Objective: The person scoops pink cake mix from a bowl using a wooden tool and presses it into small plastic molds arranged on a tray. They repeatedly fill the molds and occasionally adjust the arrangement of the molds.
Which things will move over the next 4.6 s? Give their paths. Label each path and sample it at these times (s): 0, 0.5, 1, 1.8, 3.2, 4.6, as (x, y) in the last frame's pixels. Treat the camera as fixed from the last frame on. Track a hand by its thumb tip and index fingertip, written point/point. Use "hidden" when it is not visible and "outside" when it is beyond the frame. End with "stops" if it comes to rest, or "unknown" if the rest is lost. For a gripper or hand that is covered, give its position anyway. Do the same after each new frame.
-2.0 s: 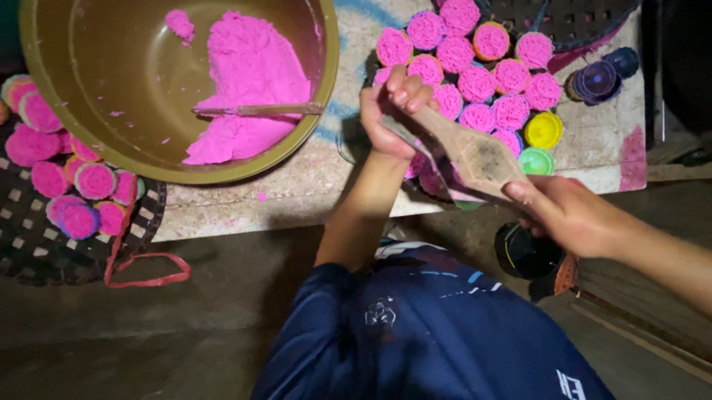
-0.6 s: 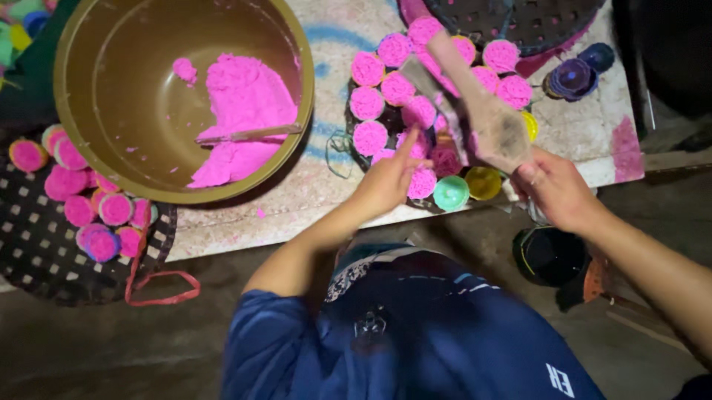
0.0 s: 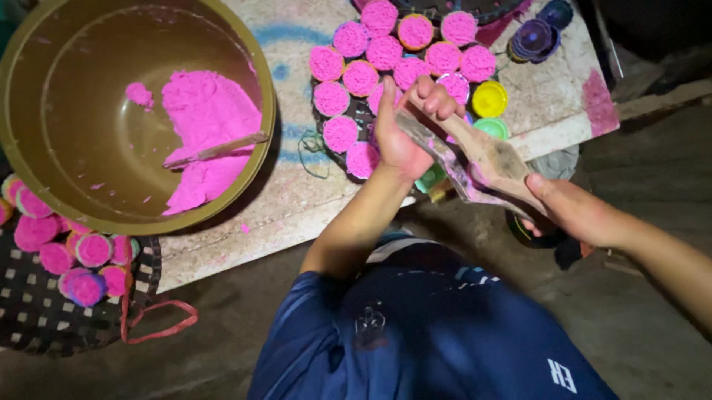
wooden dough press with brass nozzle: (484, 164) (479, 163) (479, 157) (485, 146) (616, 135) (157, 313)
green plastic mold: (431, 178) (431, 178) (431, 178) (431, 178) (451, 165) hidden
left hand: (381, 78)/(418, 98) (385, 75)/(411, 103) (380, 72)/(411, 98) (389, 58)/(420, 88) (456, 182)/(455, 138) (151, 312)/(160, 288)
right hand: (529, 177)/(520, 217) (512, 185)/(510, 201) (512, 178)/(510, 187) (524, 170)/(516, 174) (631, 173)/(583, 169) (243, 341)/(274, 291)

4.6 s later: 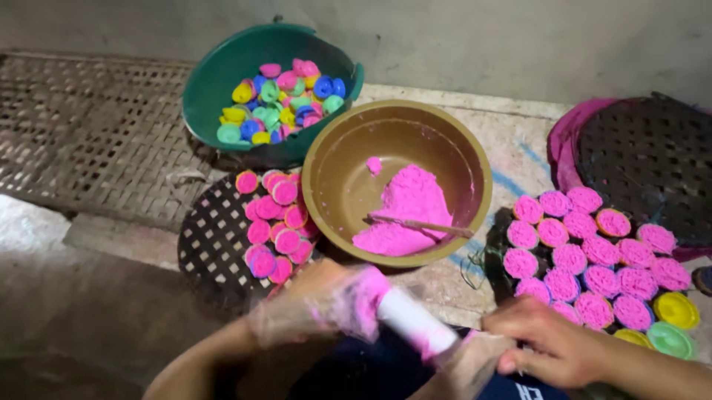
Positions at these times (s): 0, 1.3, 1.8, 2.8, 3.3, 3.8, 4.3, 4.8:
wooden dough press with brass nozzle: (389, 313) (379, 243) (380, 246) (352, 219) (334, 220) (330, 212) (339, 216) (327, 190)
wooden spatula: (421, 224) (421, 224) (421, 224) (421, 224) (421, 224) (397, 223) (403, 238) (411, 256)
pink dough: (412, 209) (412, 209) (412, 209) (412, 209) (412, 209) (412, 209) (406, 211) (392, 217)
left hand: (360, 309)/(370, 297) (361, 280)/(373, 261) (362, 283)/(374, 263) (355, 255)/(355, 238) (342, 253)/(341, 239) (350, 225)/(351, 213) (361, 230)/(355, 210) (344, 205)/(334, 182)
right hand: (500, 369)/(506, 349) (450, 244)/(419, 226) (435, 266)/(415, 246) (478, 275)/(470, 270) (466, 288)/(468, 261) (418, 228)/(415, 216) (415, 245)/(415, 245) (437, 261)/(431, 259)

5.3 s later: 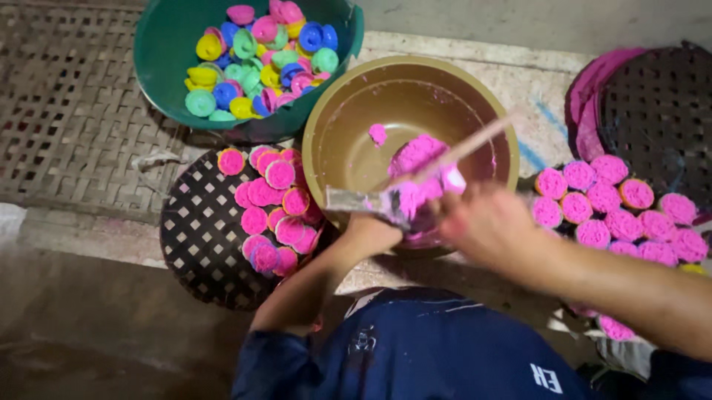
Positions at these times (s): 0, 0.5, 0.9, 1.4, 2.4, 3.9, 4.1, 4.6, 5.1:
wooden dough press with brass nozzle: (406, 194) (400, 183) (361, 155) (367, 138) (503, 226) outside outside outside outside
wooden spatula: (428, 211) (416, 205) (408, 143) (409, 154) (405, 175) stops
left hand: (423, 210)/(421, 179) (412, 200)/(408, 173) (373, 155)/(368, 145) (385, 156)/(367, 124) (467, 265)/(481, 242) outside outside outside outside
right hand: (454, 214)/(447, 201) (456, 212)/(447, 192) (468, 193)/(443, 142) (437, 188)/(430, 159) (612, 203)/(585, 138) outside outside outside outside

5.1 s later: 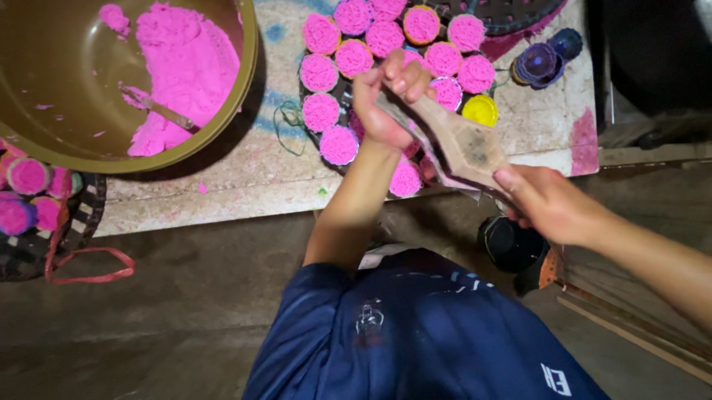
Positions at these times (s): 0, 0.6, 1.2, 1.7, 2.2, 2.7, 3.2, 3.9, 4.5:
wooden dough press with brass nozzle: (465, 151) (482, 137) (518, 131) (493, 131) (474, 126) (475, 124) (497, 127) (553, 161) (573, 195)
left hand: (377, 69)/(389, 78) (391, 58)/(405, 65) (413, 176)/(422, 144) (407, 51)/(420, 71) (397, 55)/(402, 76) (406, 55)/(407, 74) (447, 80)/(450, 101) (447, 174)/(470, 164) (443, 173)/(444, 167)
right hand: (498, 171)/(496, 191) (517, 166)/(517, 182) (555, 166)/(536, 190) (537, 136)/(542, 180) (509, 141)/(515, 163) (511, 141)/(518, 160) (541, 144)/(547, 170) (569, 203)/(529, 198) (576, 239)/(533, 228)

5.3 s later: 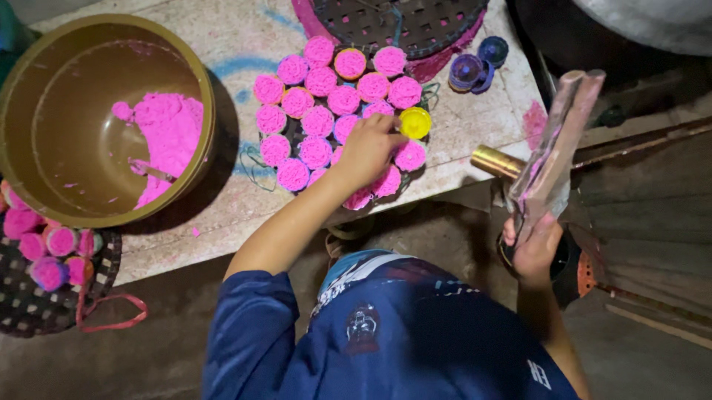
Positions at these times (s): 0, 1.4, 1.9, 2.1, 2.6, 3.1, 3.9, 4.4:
wooden dough press with brass nozzle: (543, 172) outside outside outside outside outside outside outside
wooden spatula: (154, 171) hidden (135, 126) (143, 143) (147, 160) (153, 180) (110, 179) (115, 189)
pink dough: (168, 140) (168, 140) (168, 140) (169, 189) (145, 182) (127, 174) stops
left hand: (396, 151)/(410, 140) outside/(9, 273) (30, 223)/(26, 214) (20, 229)/(5, 219) (13, 228)/outside outside outside outside
right hand: (546, 217)/(518, 216) outside (80, 138)/(90, 131) (62, 159)/(78, 155) (98, 199)/(110, 194) (7, 193)/(25, 192) outside outside

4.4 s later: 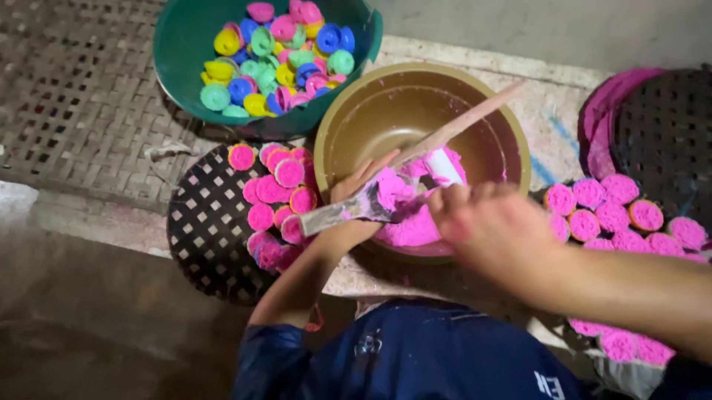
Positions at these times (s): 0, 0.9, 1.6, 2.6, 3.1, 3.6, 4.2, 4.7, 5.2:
wooden dough press with brass nozzle: (392, 187) (387, 143) (484, 217) outside outside outside outside outside outside
wooden spatula: (417, 202) (421, 166) (382, 186) stops
left hand: (399, 202)/(394, 164) (398, 165)/(382, 121) (448, 259)/(470, 249) outside outside outside outside outside outside
right hand: (466, 219)/(453, 198) (447, 196)/(443, 170) (595, 217)/(578, 142) outside outside outside outside outside outside

